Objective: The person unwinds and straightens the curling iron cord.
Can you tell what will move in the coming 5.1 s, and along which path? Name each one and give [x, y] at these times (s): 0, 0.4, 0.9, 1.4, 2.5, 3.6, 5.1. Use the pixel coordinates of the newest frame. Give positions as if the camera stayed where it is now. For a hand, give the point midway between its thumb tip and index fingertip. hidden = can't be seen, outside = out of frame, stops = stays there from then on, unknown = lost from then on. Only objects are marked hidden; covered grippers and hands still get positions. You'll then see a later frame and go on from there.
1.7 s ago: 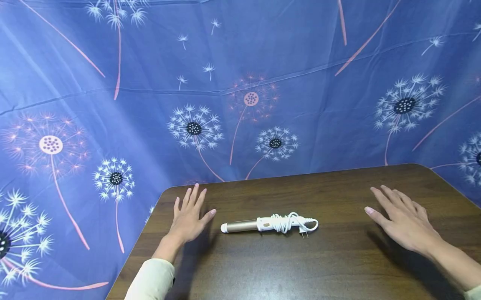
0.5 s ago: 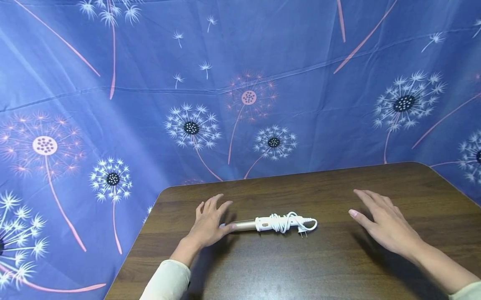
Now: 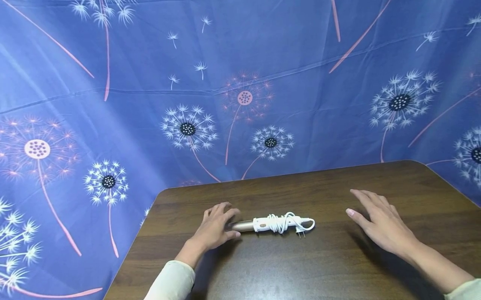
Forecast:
white curling iron with cord: [264, 224] [264, 224] [264, 224] [264, 224] [265, 222] [264, 207] [268, 208]
left hand: [244, 226] [248, 229] [251, 229] [250, 229] [250, 223] [247, 209] [250, 209]
right hand: [356, 201] [352, 203] [348, 202] [346, 202] [335, 201] [330, 199] [324, 208]

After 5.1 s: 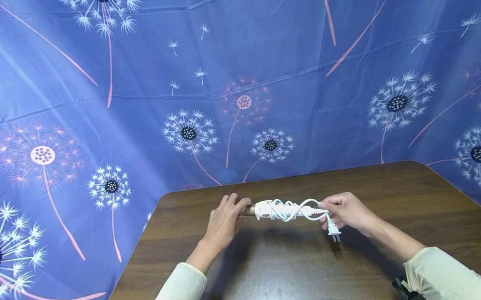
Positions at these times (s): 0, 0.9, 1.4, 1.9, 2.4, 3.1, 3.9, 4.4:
white curling iron with cord: [268, 210] [252, 199] [253, 198] [254, 206] [241, 197] [227, 187] [227, 196] [221, 198]
left hand: [251, 211] [236, 204] [236, 203] [235, 205] [223, 202] [211, 198] [209, 200] [204, 203]
right hand: [323, 209] [340, 210] [342, 203] [353, 189] [364, 193] [365, 197] [380, 182] [391, 180]

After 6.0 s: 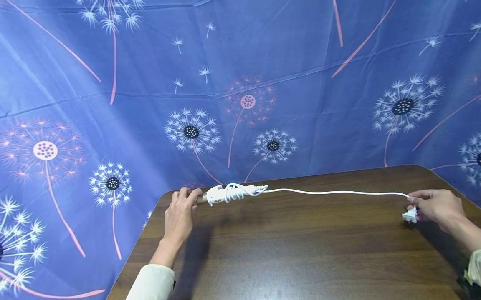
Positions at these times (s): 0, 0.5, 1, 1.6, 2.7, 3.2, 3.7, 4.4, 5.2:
white curling iron with cord: [220, 194] [220, 193] [220, 192] [221, 191] [223, 190] [224, 190] [225, 189] [228, 189] [231, 188]
left hand: [203, 201] [203, 201] [203, 199] [205, 198] [207, 198] [207, 197] [208, 197] [210, 196] [214, 194]

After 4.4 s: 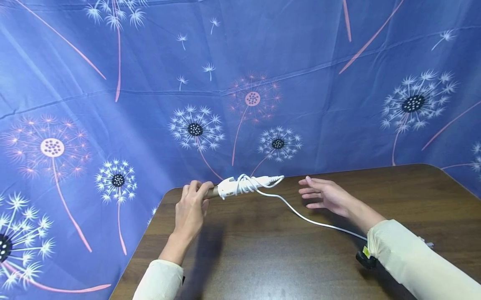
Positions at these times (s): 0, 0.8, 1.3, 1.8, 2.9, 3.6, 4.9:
white curling iron with cord: [232, 187] [235, 186] [236, 186] [236, 188] [229, 189] [226, 189] [212, 186]
left hand: [214, 194] [218, 192] [218, 192] [218, 193] [211, 197] [208, 195] [194, 197]
right hand: [309, 182] [284, 188] [277, 197] [280, 195] [303, 176] [317, 167] [332, 159]

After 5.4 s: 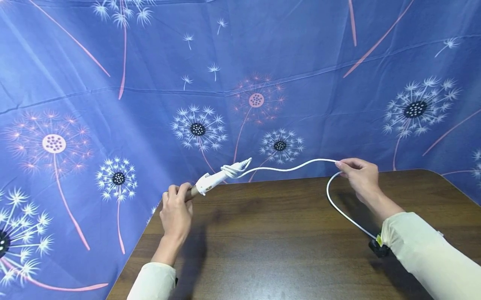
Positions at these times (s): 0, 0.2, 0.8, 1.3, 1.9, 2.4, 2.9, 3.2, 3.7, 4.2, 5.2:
white curling iron with cord: [210, 182] [209, 181] [211, 182] [215, 179] [217, 179] [218, 179] [218, 180] [219, 178] [222, 178] [224, 177] [226, 176]
left hand: [193, 195] [192, 194] [194, 194] [198, 192] [200, 192] [201, 191] [202, 191] [203, 190] [205, 190] [207, 188] [210, 188]
right hand: [343, 163] [347, 164] [346, 171] [341, 178] [340, 165] [328, 165] [311, 169] [303, 173] [289, 176] [275, 176] [259, 183]

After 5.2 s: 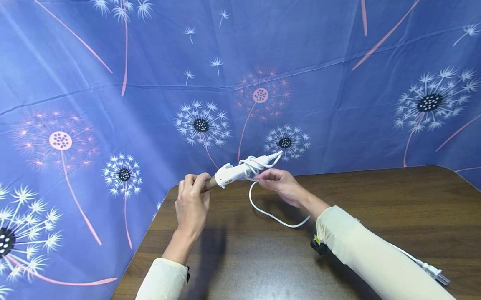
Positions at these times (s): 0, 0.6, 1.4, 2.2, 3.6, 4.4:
white curling iron with cord: [229, 174] [237, 183] [229, 191] [215, 181] [204, 181] [209, 174]
left hand: [213, 186] [218, 191] [210, 197] [197, 193] [186, 194] [191, 187]
right hand: [263, 181] [277, 172] [294, 163] [307, 161] [328, 156] [319, 169]

